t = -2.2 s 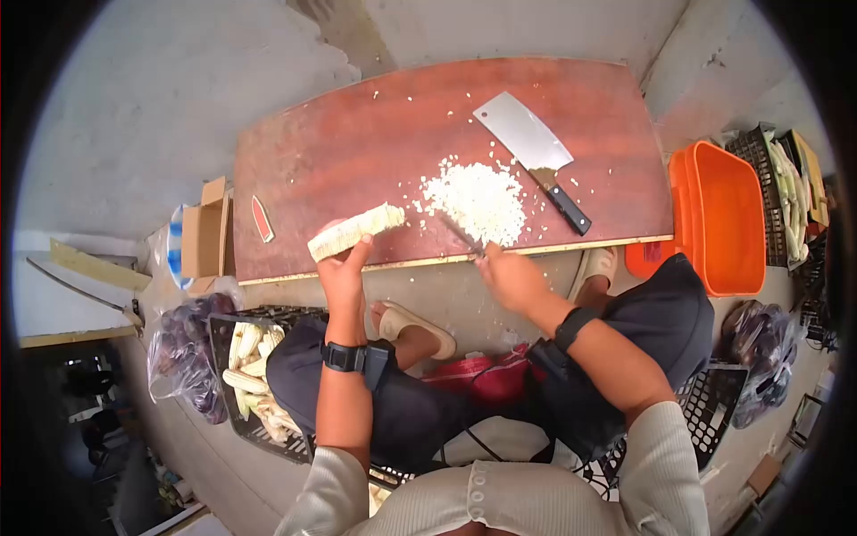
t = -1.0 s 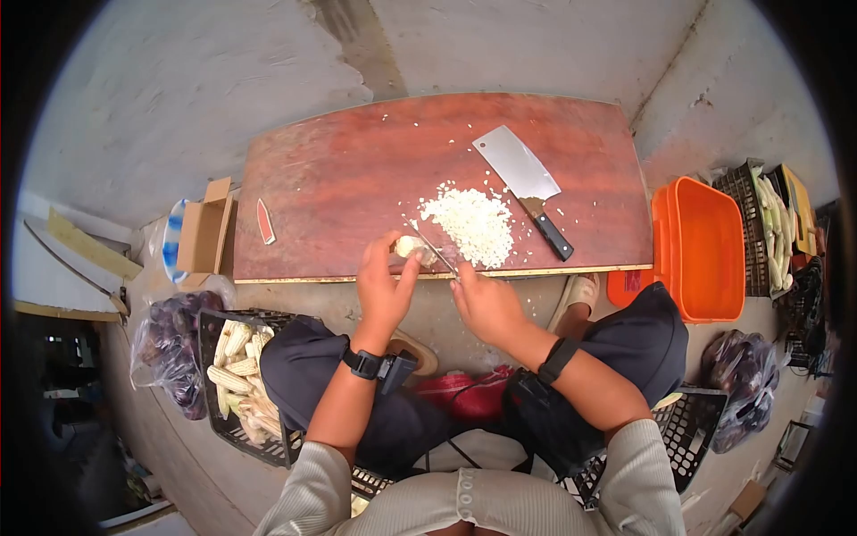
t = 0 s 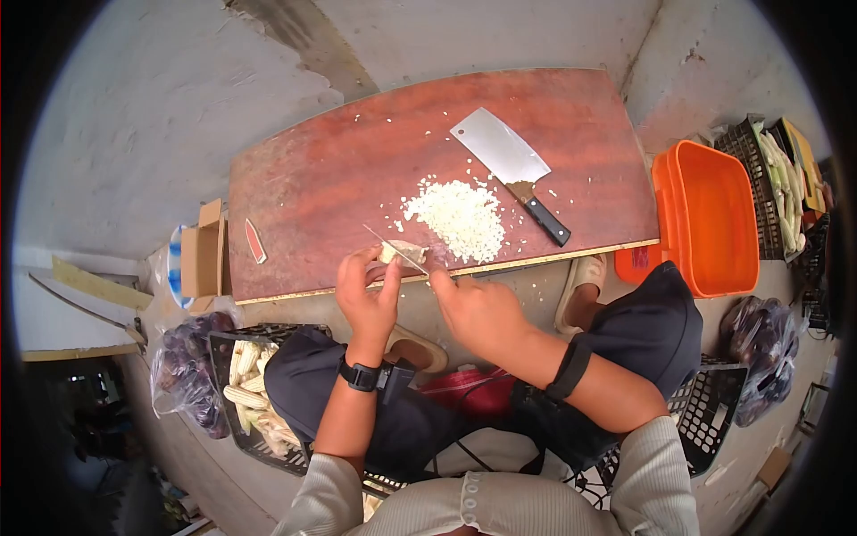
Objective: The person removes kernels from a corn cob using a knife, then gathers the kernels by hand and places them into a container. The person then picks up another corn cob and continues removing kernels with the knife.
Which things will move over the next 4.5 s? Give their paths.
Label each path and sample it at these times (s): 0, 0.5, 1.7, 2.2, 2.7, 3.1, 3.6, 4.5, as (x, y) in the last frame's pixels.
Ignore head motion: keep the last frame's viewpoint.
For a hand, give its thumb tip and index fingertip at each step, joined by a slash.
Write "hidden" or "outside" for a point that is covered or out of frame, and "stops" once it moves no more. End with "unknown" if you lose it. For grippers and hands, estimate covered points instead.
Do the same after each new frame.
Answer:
small knife with red handle: (412, 263) (410, 260) (406, 242) (407, 256) (397, 247) (410, 251) (402, 247) (413, 259)
right hand: (447, 299)/(443, 279) (449, 299)/(448, 276) (437, 278)/(441, 266) (442, 296)/(445, 282) (429, 277)/(431, 268) (443, 285)/(446, 275) (432, 280)/(437, 269) (444, 300)/(451, 282)

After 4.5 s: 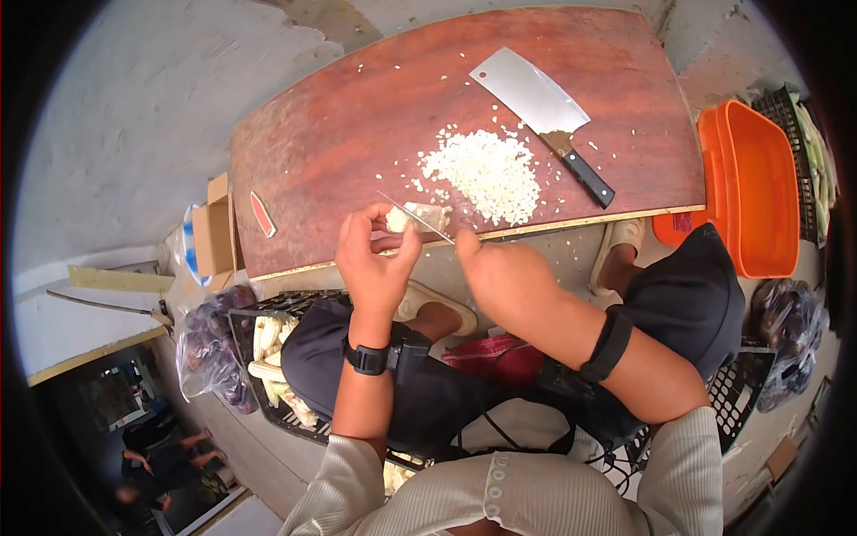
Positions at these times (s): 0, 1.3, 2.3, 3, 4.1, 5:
small knife with red handle: (434, 229) (437, 229) (423, 216) (429, 220) (439, 223) (439, 223)
left hand: (408, 228)/(390, 210) (410, 224)/(387, 206) (419, 228)/(399, 212) (412, 226)/(395, 210) (427, 236)/(410, 219) (422, 228)/(403, 217)
right hand: (473, 277)/(481, 256) (478, 266)/(478, 249) (459, 245)/(462, 235) (467, 251)/(471, 245) stops

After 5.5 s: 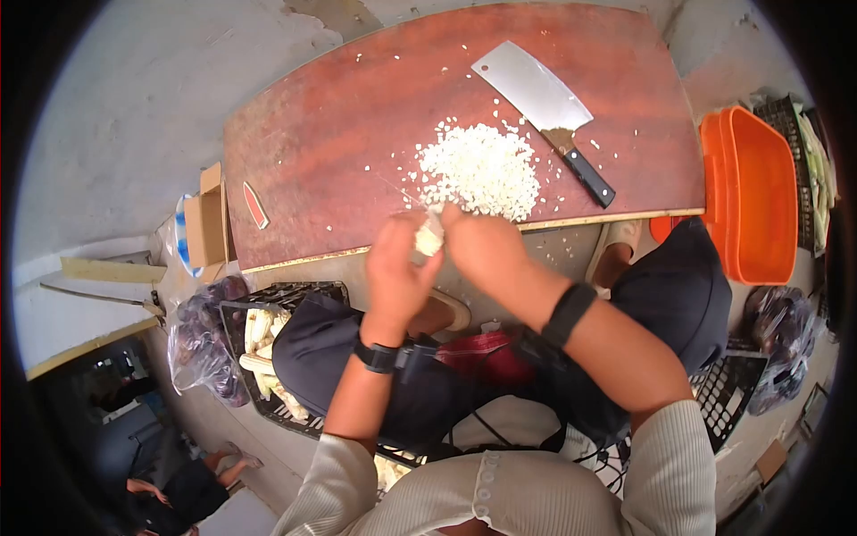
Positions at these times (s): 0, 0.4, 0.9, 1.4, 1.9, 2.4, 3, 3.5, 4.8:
stripped corn cob: (430, 234) (403, 223) (414, 226) (404, 221) (405, 226) (412, 225) (403, 226) (395, 237) (391, 232)
small knife with red handle: (420, 205) (413, 204) (437, 220) (418, 206) (436, 218) (443, 220) (443, 206) (443, 223) (441, 214)
left hand: (435, 237)/(424, 216) (422, 223)/(402, 207) (424, 231)/(403, 214) (417, 224)/(402, 207) (417, 230)/(399, 214) (423, 226)/(406, 211) (416, 233)/(401, 218) (414, 236)/(397, 228) (412, 232)/(398, 225)
right hand: (459, 235)/(462, 226) (445, 230)/(451, 224) (470, 248)/(474, 242) (450, 230)/(454, 224) (470, 239)/(473, 235) (474, 243)/(479, 241) (467, 220)/(470, 215) (473, 243)/(475, 238) (454, 230)/(465, 223)

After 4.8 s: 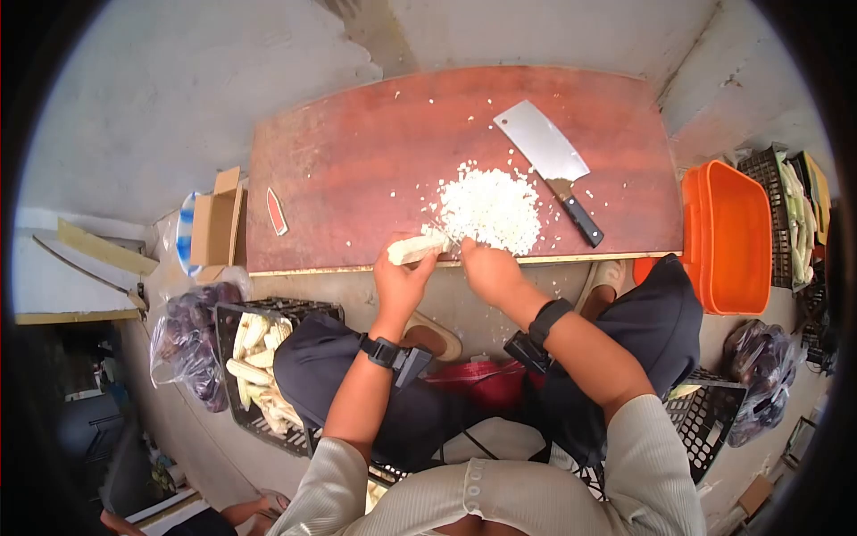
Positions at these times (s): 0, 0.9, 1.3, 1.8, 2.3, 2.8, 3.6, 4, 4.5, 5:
stripped corn cob: (418, 247) (307, 249) (310, 245) (328, 221) (347, 200) stops
small knife with red handle: (454, 243) (424, 249) (448, 241) (496, 220) (570, 188) (571, 177) (576, 184) stops
pile of white corn kernels: (490, 209) (490, 209) (490, 209) (490, 209) (490, 209) (490, 209) (485, 197) (514, 171) (745, 240) (498, 198)
left hand: (433, 251)/(422, 243) (306, 252)/(310, 244) (306, 245)/(311, 240) (322, 222)/(327, 217) (342, 203)/(355, 205) (427, 208)/(406, 195) (478, 173)/(483, 166) (532, 130)/(543, 123) (749, 194)/(750, 199) (604, 221)/(590, 202)
right hand: (465, 256)/(475, 252) (432, 283)/(443, 274) (449, 276)/(458, 263) (498, 262)/(509, 248) (576, 207)/(579, 195) (565, 208)/(573, 192) (497, 177)/(488, 170) (557, 137)/(547, 127) (759, 232)/(750, 222) (714, 211)/(717, 207)

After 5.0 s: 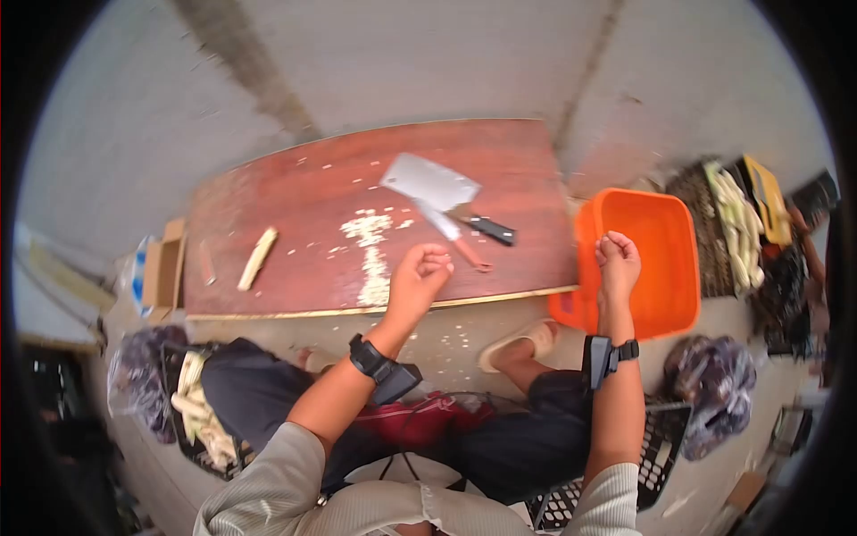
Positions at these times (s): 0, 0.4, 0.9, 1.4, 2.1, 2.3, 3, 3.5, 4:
pile of white corn kernels: (370, 252) (370, 252) (364, 243) (351, 248) (367, 262) (372, 258) (390, 245) (426, 236) (362, 258)
left hand: (449, 267)/(440, 251) (398, 309)/(359, 272) (387, 278)/(364, 245) (325, 253)/(315, 237) (343, 251)/(338, 237) (363, 248)/(360, 237) (372, 229)/(375, 221) (324, 218)/(328, 200) (343, 292)/(364, 288)
right hand: (602, 239)/(605, 234) (420, 274)/(422, 267) (394, 236)/(394, 214) (355, 216)/(348, 208) (401, 242)/(399, 231) (367, 249)/(367, 236) (396, 236)/(384, 229) (441, 222)/(429, 208) (656, 233)/(649, 235)

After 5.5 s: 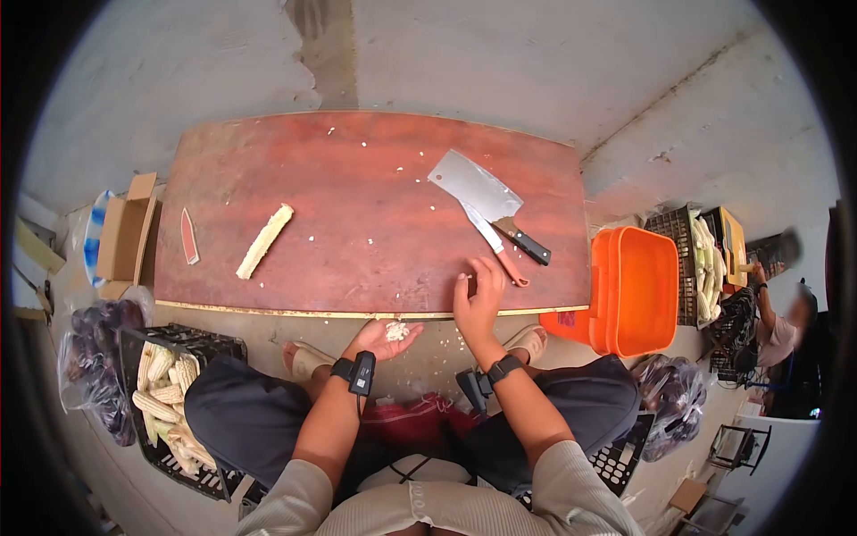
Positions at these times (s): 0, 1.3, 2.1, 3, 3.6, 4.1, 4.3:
pile of white corn kernels: (396, 331) (650, 321) hidden hidden hidden hidden hidden
whole white corn cob: hidden hidden (141, 447) (153, 410) (126, 398) (163, 372) (306, 320)
left hand: (394, 317)/(413, 320) (653, 266)/(639, 273) (440, 242)/(500, 243) (156, 419)/(166, 421) (134, 411)/(139, 408) (108, 371)/(119, 339) (269, 299)/(256, 283)
right hand: (466, 278)/(467, 269) (546, 304)/(539, 296) (450, 302)/(460, 253) (460, 294)/(466, 271) (472, 308)/(472, 296) (486, 299)/(487, 285) (484, 313)/(484, 298)

